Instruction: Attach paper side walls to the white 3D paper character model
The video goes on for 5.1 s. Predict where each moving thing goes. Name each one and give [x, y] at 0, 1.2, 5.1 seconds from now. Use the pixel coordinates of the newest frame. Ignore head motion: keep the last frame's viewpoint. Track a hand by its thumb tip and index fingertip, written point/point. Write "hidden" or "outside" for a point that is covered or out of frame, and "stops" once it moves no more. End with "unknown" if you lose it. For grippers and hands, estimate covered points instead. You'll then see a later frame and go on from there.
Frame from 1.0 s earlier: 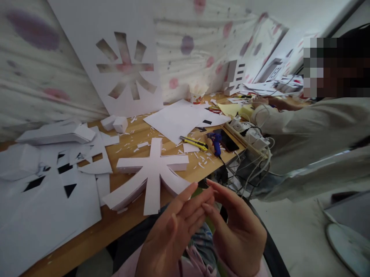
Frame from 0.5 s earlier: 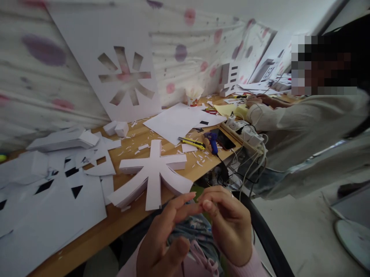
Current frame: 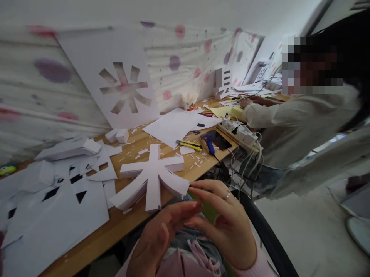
white 3D paper character model: [154, 175] [154, 175] [156, 183]
left hand: [163, 221]/[191, 207] [150, 204]/[189, 194] unknown
right hand: [187, 219]/[190, 192] [208, 196]/[207, 201] [182, 162]/[184, 161]

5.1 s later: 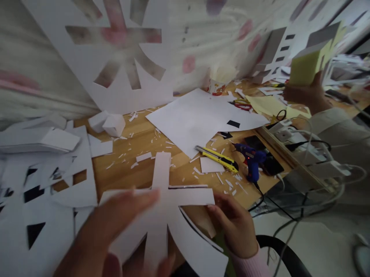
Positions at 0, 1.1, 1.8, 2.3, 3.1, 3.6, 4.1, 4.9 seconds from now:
white 3D paper character model: [158, 212] [167, 191] [168, 187] [169, 186] [168, 187] [170, 184] [170, 183] [175, 183]
right hand: [209, 203]/[210, 195] [210, 200]/[208, 198] [213, 197]/[223, 177] [212, 202]/[217, 175] [211, 197]/[202, 186] stops

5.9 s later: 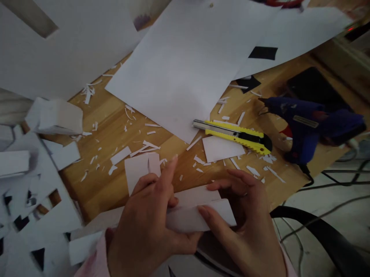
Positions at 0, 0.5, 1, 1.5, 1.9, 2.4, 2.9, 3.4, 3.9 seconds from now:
white 3D paper character model: [150, 245] [154, 220] [151, 225] [153, 249] [157, 241] [158, 240] [160, 253] [158, 258] [148, 261]
left hand: [193, 219]/[179, 158] [187, 210]/[174, 157] [190, 206]/[172, 152] [197, 232]/[170, 153] outside/[138, 192] outside outside/[180, 228] outside/[134, 207] unknown

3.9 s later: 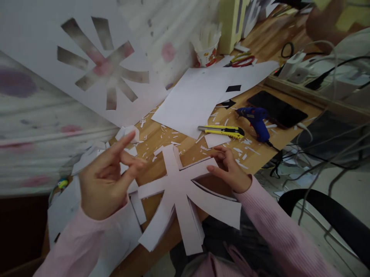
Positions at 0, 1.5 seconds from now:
white 3D paper character model: [177, 189] [151, 226]
left hand: [146, 162]/[133, 133] [169, 261]/[153, 190]
right hand: [206, 166]/[215, 150] [189, 250]/[181, 261]

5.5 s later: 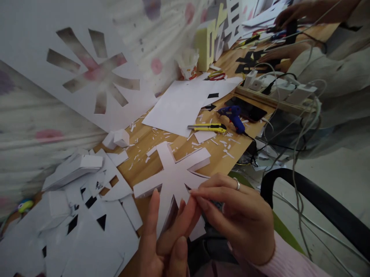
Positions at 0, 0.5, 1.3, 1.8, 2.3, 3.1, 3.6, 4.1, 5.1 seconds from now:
white 3D paper character model: [173, 182] [173, 182] [173, 182] [177, 180] [175, 178] [180, 183] [180, 184] [182, 185] [184, 184]
right hand: [199, 196]/[191, 195] [199, 201]/[190, 199] [217, 163]/[209, 137] [193, 162]/[171, 147] [191, 161]/[169, 148] [199, 170]/[189, 144] [194, 169]/[200, 142] [196, 169]/[204, 147] [197, 172]/[205, 148]

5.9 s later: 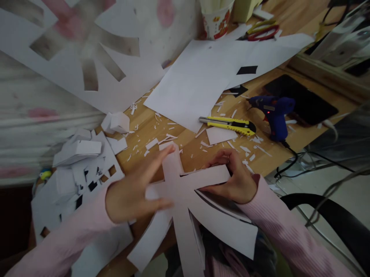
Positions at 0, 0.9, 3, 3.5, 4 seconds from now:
white 3D paper character model: [179, 198] [172, 202] [177, 205] stops
left hand: [172, 202]/[175, 150] [173, 138]/[187, 154] unknown
right hand: [200, 190]/[216, 160] [198, 194]/[211, 163] [195, 199]/[181, 185] [194, 198]/[181, 187] [193, 196]/[180, 190]

